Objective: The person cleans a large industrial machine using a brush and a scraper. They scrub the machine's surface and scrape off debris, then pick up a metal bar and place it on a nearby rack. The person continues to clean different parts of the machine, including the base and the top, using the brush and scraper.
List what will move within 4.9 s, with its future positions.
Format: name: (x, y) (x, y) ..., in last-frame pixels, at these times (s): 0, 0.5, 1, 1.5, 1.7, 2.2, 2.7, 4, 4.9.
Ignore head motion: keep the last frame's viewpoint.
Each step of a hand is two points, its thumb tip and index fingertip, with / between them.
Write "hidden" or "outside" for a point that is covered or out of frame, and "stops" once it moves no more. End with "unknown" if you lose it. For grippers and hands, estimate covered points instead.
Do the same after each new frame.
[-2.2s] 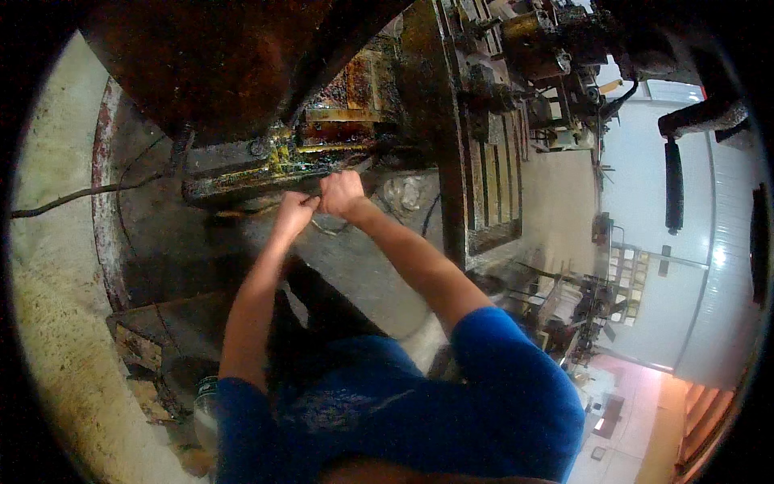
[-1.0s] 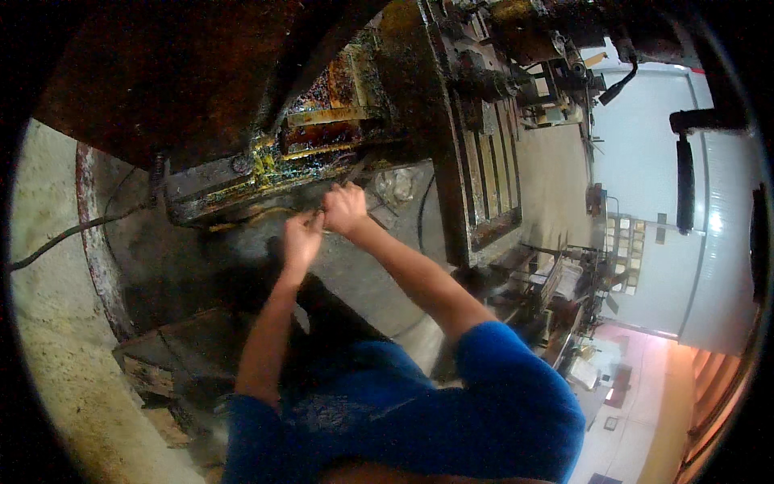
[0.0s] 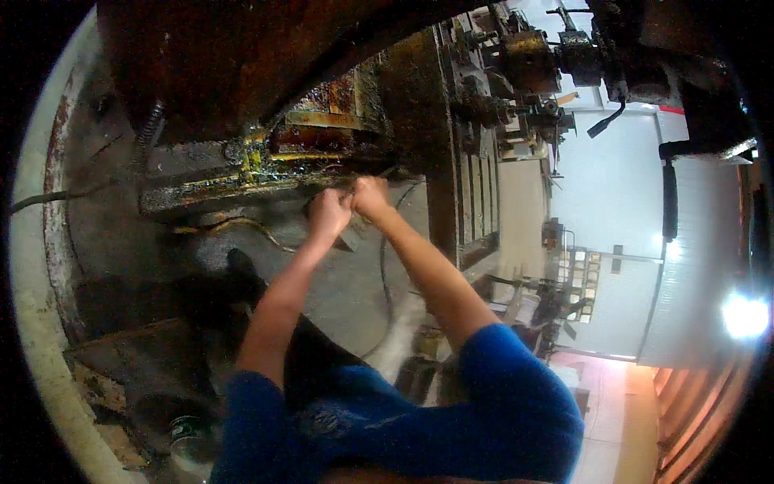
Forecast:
yellow-handled metal scraper: (360, 190) (378, 207) (306, 191) (313, 167) (320, 214) (316, 179) (302, 195) (337, 215) (359, 197)
left hand: (352, 195)/(345, 199) (361, 207)/(354, 207) (281, 224)/(278, 221) (292, 176)/(288, 177) (290, 211)/(284, 213) (294, 187)/(288, 190) (277, 202)/(273, 203) (317, 233)/(312, 230) (352, 212)/(343, 206)
right hand: (352, 199)/(361, 194) (360, 210)/(371, 209) (287, 217)/(296, 204) (294, 183)/(309, 171) (302, 217)/(314, 212) (298, 192)/(313, 185) (280, 208)/(294, 201) (316, 230)/(326, 221) (350, 205)/(358, 200)

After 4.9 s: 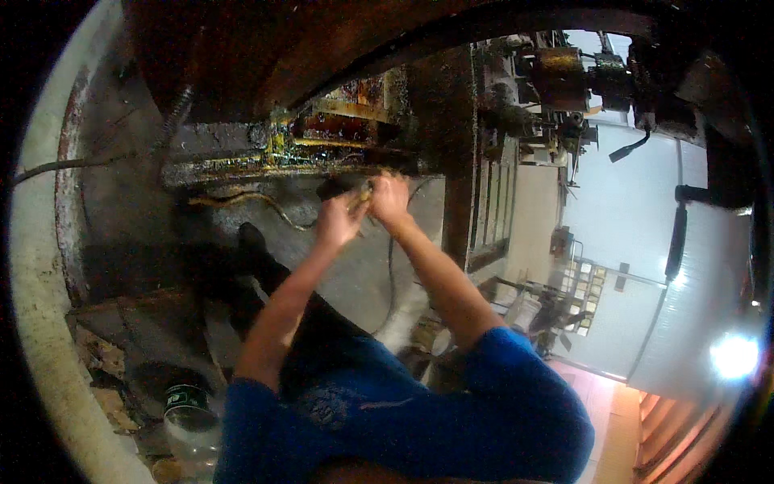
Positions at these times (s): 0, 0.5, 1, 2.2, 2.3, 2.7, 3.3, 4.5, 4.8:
yellow-handled metal scraper: (376, 189) (383, 208) (350, 173) (376, 207) (369, 191) (367, 205) (279, 182) (350, 182) (343, 205)
left hand: (368, 203)/(361, 196) (328, 244)/(323, 244) (322, 207)/(327, 207) (361, 232)/(357, 219) (360, 232)/(356, 218) (357, 233)/(351, 218) (265, 243)/(268, 251) (326, 217)/(322, 212) (323, 227)/(320, 224)
right hand: (367, 195)/(375, 190) (376, 215)/(382, 212) (340, 189)/(348, 177) (354, 213)/(363, 201) (352, 202)/(360, 192) (345, 211)/(358, 202) (273, 224)/(278, 212) (329, 206)/(336, 197) (329, 214)/(337, 212)

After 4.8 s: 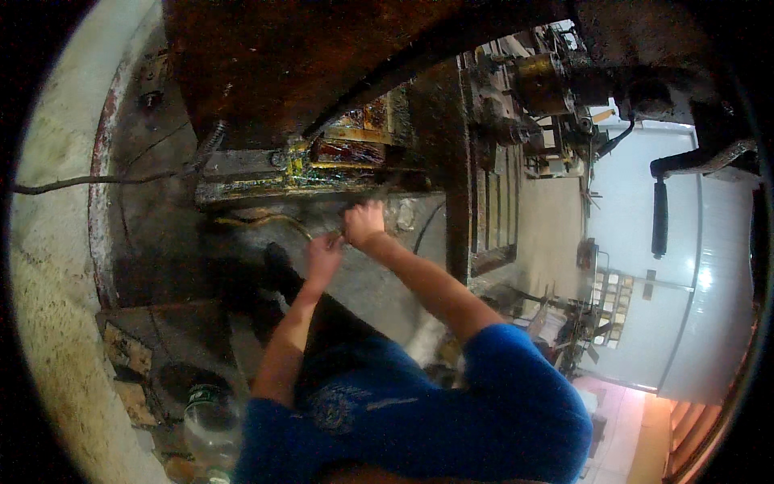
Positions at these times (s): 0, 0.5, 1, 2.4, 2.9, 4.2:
yellow-handled metal scraper: (359, 220) (358, 235) (341, 216) (350, 203) (366, 201) (383, 266)
left hand: (341, 240)/(339, 238) (337, 250)/(333, 245) (321, 245)/(317, 241) (335, 220)/(333, 216) (352, 214)/(348, 214) (368, 267)/(364, 266)
right hand: (347, 229)/(354, 227) (340, 249)/(352, 238) (326, 229)/(333, 227) (337, 215)/(346, 211) (355, 211)/(363, 207) (366, 268)/(382, 265)

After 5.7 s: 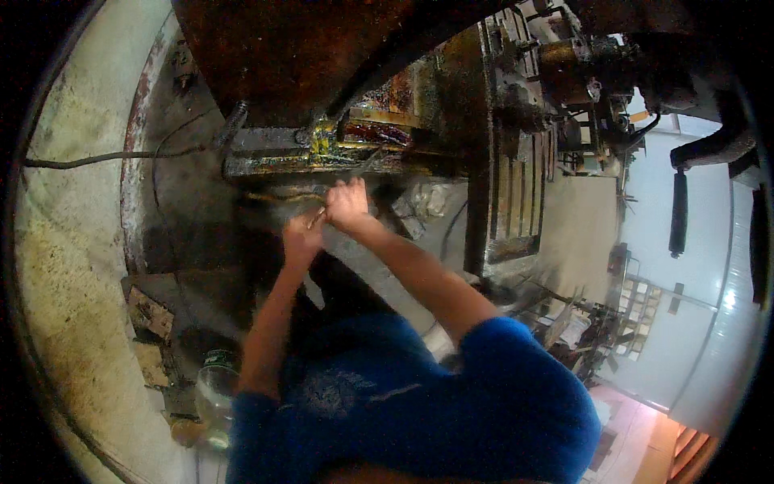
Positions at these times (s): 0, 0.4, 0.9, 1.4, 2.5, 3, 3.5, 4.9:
yellow-handled metal scraper: (341, 196) (337, 205) (323, 202) (345, 198) (355, 183) (380, 187) (384, 210) (356, 196)
left hand: (319, 217)/(317, 214) (310, 224)/(308, 219) (294, 236)/(292, 229) (320, 227)/(316, 221) (331, 204)/(328, 201) (359, 202)/(355, 202) (372, 209)/(365, 208) (339, 206)/(335, 206)
right hand: (325, 207)/(331, 201) (317, 212)/(324, 205) (304, 219)/(309, 216) (326, 217)/(335, 210) (337, 198)/(348, 189) (364, 196)/(374, 188) (377, 216)/(386, 208) (345, 206)/(353, 196)

